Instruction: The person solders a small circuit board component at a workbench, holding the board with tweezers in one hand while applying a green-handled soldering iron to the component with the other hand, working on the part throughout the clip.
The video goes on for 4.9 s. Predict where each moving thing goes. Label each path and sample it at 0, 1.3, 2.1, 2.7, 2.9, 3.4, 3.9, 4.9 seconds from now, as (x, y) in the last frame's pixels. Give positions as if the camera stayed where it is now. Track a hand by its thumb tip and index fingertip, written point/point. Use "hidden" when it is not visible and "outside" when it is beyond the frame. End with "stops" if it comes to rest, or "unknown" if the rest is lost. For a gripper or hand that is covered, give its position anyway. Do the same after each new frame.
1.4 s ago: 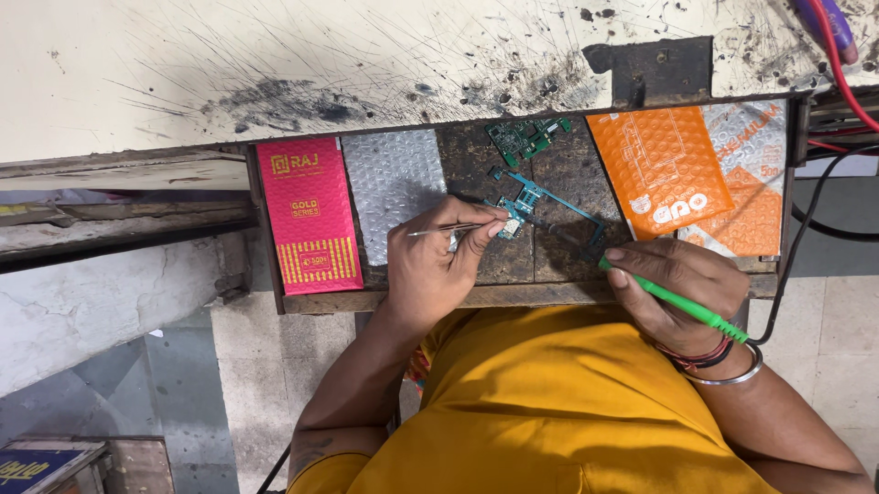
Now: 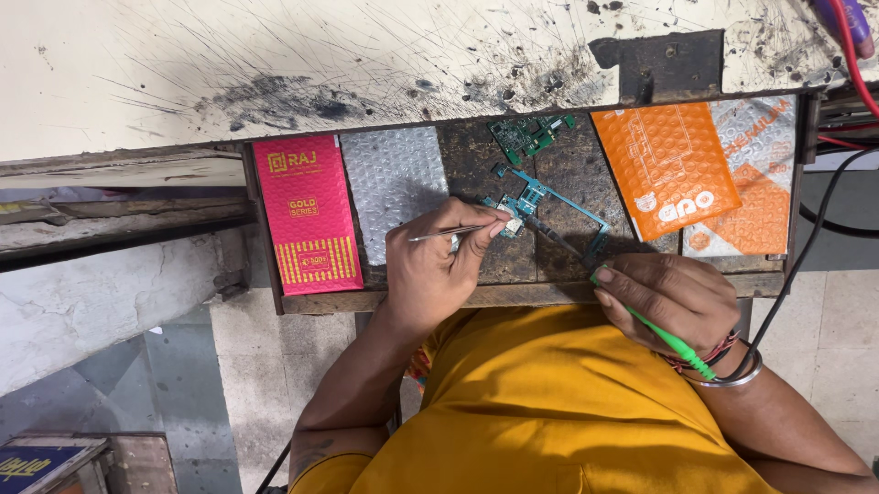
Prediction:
green-handled soldering iron: (617, 292) (615, 292) (602, 293) (620, 277) (616, 286) (615, 288) (615, 288) (617, 264)
right hand: (602, 279)/(601, 271) (596, 282)/(596, 270) (586, 291)/(586, 286) (602, 279)/(599, 276) (602, 286)/(601, 277) (598, 288)/(597, 275) (597, 286)/(595, 275) (599, 274)/(593, 268)

